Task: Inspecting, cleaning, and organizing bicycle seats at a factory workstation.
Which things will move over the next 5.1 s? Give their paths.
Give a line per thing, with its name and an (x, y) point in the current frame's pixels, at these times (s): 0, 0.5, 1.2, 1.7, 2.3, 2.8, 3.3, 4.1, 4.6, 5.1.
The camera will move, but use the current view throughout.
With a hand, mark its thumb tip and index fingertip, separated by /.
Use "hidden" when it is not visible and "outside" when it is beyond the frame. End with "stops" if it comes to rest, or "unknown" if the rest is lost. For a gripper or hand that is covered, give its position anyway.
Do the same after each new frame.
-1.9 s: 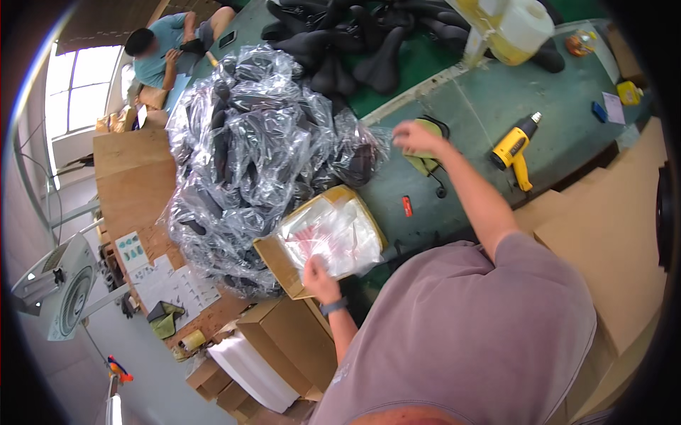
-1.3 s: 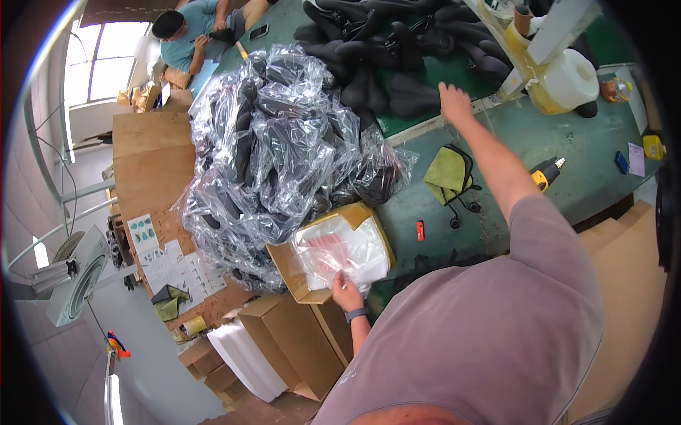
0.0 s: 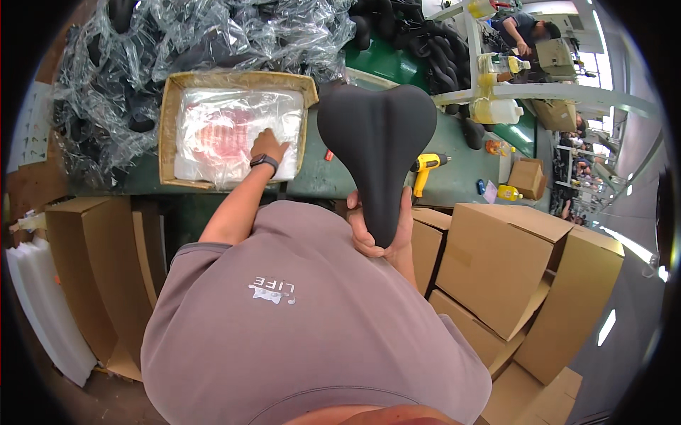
black bicycle seat: (378, 143) (303, 174) (270, 197) (377, 187) (262, 156) (220, 150) (186, 169) hidden hidden hidden
clear plastic bag with red print: (234, 133) (234, 133) (234, 133) (216, 156) (188, 180) (171, 211) (178, 182) hidden hidden hidden
left hand: (285, 142)/(271, 137) (284, 168)/(278, 111) (247, 153)/(265, 145) (262, 145)/(249, 142) (196, 180)/(198, 171) (162, 195)/(169, 189) (209, 236)/(212, 232) (109, 170)/(99, 171) (293, 177)/(297, 162) (331, 153)/(331, 139)
right hand: (412, 185)/(351, 203) (357, 185)/(315, 222) (333, 199)/(289, 243) (347, 222)/(363, 210) (278, 175)/(259, 171) (252, 190)/(234, 172) (232, 174)/(246, 144) (289, 206)/(288, 181) (353, 155)/(359, 142) (422, 60)/(409, 66)

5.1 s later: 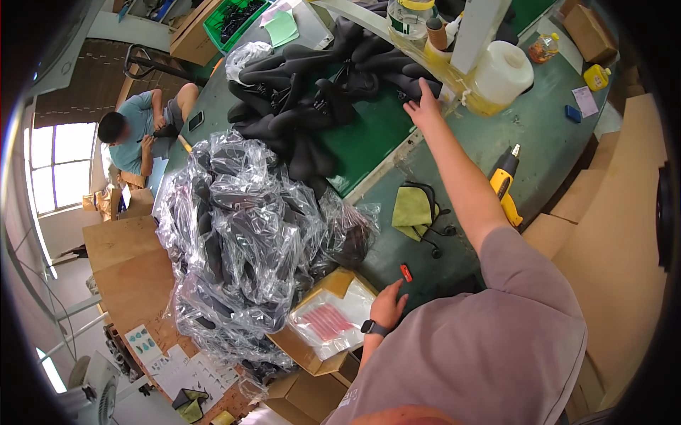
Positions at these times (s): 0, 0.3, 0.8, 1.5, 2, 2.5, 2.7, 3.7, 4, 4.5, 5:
black bicycle seat: (411, 85) (411, 90) (387, 216) (400, 238) (389, 278) stops
black bicycle seat: hidden hidden (416, 83) (421, 92) (388, 206) (387, 190) stops
black bicycle seat: hidden hidden hidden hidden (388, 73) (397, 79) (405, 97) (403, 178) stops
black bicycle seat: hidden hidden hidden hidden hidden hidden (344, 119) (391, 218) stops
black bicycle seat: hidden hidden (294, 125) (294, 125) (294, 125) (294, 125) (294, 125) (303, 131) (324, 157) (329, 257) (355, 365)
black bicycle seat: (360, 84) (360, 84) (360, 84) (360, 84) (360, 84) (360, 84) (360, 84) (334, 106) (364, 127) (403, 153) (403, 153)
left hand: (405, 296)/(400, 279) (406, 289)/(401, 273) (388, 256)/(379, 229) (377, 252)/(367, 243) (378, 288)/(364, 284) (346, 114)/(322, 91) (365, 123)/(353, 109) (292, 150)/(281, 135) (332, 185)/(315, 184) (360, 295)/(366, 289) (356, 349)/(347, 337)
right hand: (413, 82)/(413, 92) (396, 75)/(409, 84) (412, 237)/(417, 224) (406, 99)/(406, 105) (420, 230)/(423, 218) (367, 88)/(359, 72) (376, 110)/(370, 101) (350, 115)/(361, 97) (382, 140)/(391, 123) (369, 264)/(366, 234) (368, 348)/(361, 376)

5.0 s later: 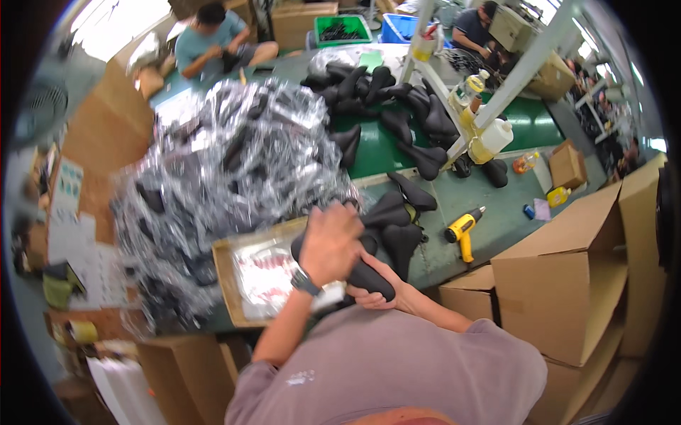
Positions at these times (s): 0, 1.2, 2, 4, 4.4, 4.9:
black bicycle seat: (359, 252) (359, 252) (359, 252) (359, 252) (358, 253) (381, 245)
black bicycle seat: (346, 263) (346, 286) (379, 265) hidden hidden hidden
left hand: (356, 245)/(360, 223) (327, 264)/(318, 262) (317, 262)/(321, 266) (160, 228)/(163, 224) (318, 295)/(317, 287) (314, 275)/(314, 266)
right hand: (364, 251)/(346, 280) (386, 307)/(326, 319) (365, 306)/(370, 296) (373, 277)/(380, 261) (348, 282)/(374, 262) (416, 276)/(381, 271)

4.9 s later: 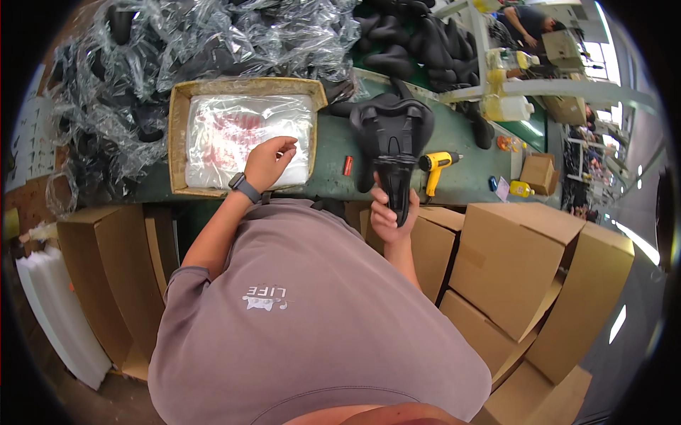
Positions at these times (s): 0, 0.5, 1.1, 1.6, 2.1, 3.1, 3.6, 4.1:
black bicycle seat: (393, 143) (368, 148) (380, 177) (336, 176) (338, 176) (265, 136) (260, 175) (169, 37)
clear plastic bag with red print: (245, 138) (245, 138) (245, 138) (245, 138) (245, 138) (217, 160) (198, 173) (169, 32)
left hand: (293, 150)/(295, 140) (409, 197)/(423, 167) (301, 143)/(293, 142) (301, 199)/(289, 140) (293, 111)/(293, 120) (251, 181)/(257, 179) (207, 190)/(211, 188) (163, 53)/(169, 44)
right hand: (414, 192)/(377, 171) (399, 196)/(341, 199) (410, 221)/(342, 212) (366, 211)/(310, 221) (373, 213)/(315, 222) (264, 169)/(264, 161) (280, 197)/(273, 146) (343, 143)/(363, 117)

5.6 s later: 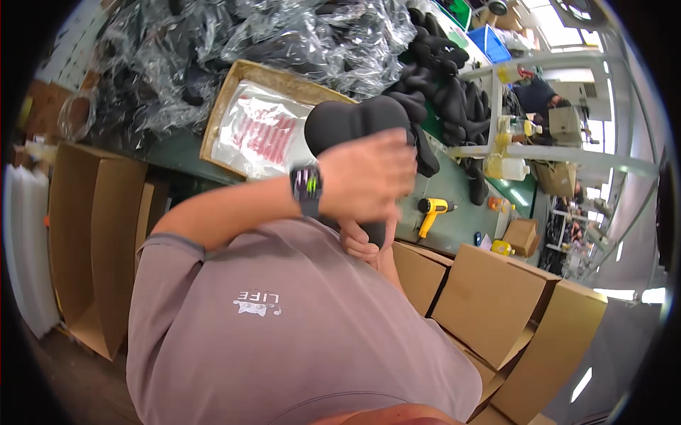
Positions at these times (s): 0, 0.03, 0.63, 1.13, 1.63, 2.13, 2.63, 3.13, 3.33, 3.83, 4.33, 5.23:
black bicycle seat: (360, 143) (357, 150) (334, 167) (346, 182) (330, 205) (347, 202) (383, 175) (394, 167) (387, 161) (334, 140) (333, 159) outside
clear plastic bag with red print: (263, 133) (263, 133) (263, 133) (263, 133) (263, 133) (263, 133) (263, 133) (279, 136) (289, 134) (312, 156) (318, 133) outside
left hand: (399, 202)/(411, 175) (401, 180)/(411, 151) (315, 145)/(313, 123) (325, 160)/(335, 137) (325, 191)/(331, 172) (357, 204)/(358, 173) (349, 110)/(339, 123) (299, 147)/(293, 148) (297, 146)/(294, 151) (314, 173)/(317, 175) (316, 116)/(320, 116) (205, 18)/(188, 23)
right hand: (395, 190)/(343, 195) (390, 190)/(335, 196) (371, 201)/(315, 210) (373, 218)/(321, 222) (370, 230)/(322, 244) (392, 223)/(349, 241) (422, 204)/(387, 205) (409, 204)/(427, 182) (396, 185)/(394, 179) (348, 160)/(337, 164) (365, 194)/(377, 151) (368, 141)/(370, 133)

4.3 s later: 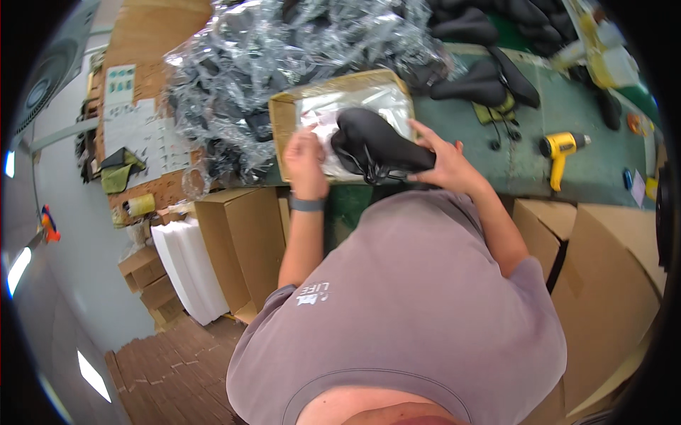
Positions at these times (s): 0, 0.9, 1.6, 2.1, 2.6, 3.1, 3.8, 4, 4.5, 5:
black bicycle seat: (376, 147) (225, 61) hidden hidden hidden hidden hidden hidden hidden hidden
black bicycle seat: (476, 84) (481, 83) (484, 110) (422, 144) (458, 157) (488, 166) (475, 139) (476, 146) (421, 130) (359, 125)
clear plastic bag with red print: (332, 138) (224, 60) hidden hidden hidden hidden hidden hidden hidden hidden
clear plastic bag with red print: hidden (346, 130) (346, 130) (346, 130) (346, 130) (346, 130) (361, 133) (356, 135) (353, 135) (340, 148)
left hand: (312, 131)/(317, 127) (228, 83)/(224, 89) (376, 146)/(361, 124) (476, 149)/(486, 114) (421, 120)/(421, 109) (405, 129)/(397, 131) (394, 137)/(389, 138) (388, 137)/(386, 140) (367, 138)/(369, 139) (362, 154)/(358, 151)
right hand: (412, 176)/(414, 121) (442, 97)/(439, 87) (470, 157)/(446, 132) (461, 157)/(440, 209) (484, 176)/(448, 213) (491, 203)/(510, 184) (473, 176)/(485, 164) (471, 178)/(480, 173) (430, 164)/(434, 153) (376, 143)/(371, 147)

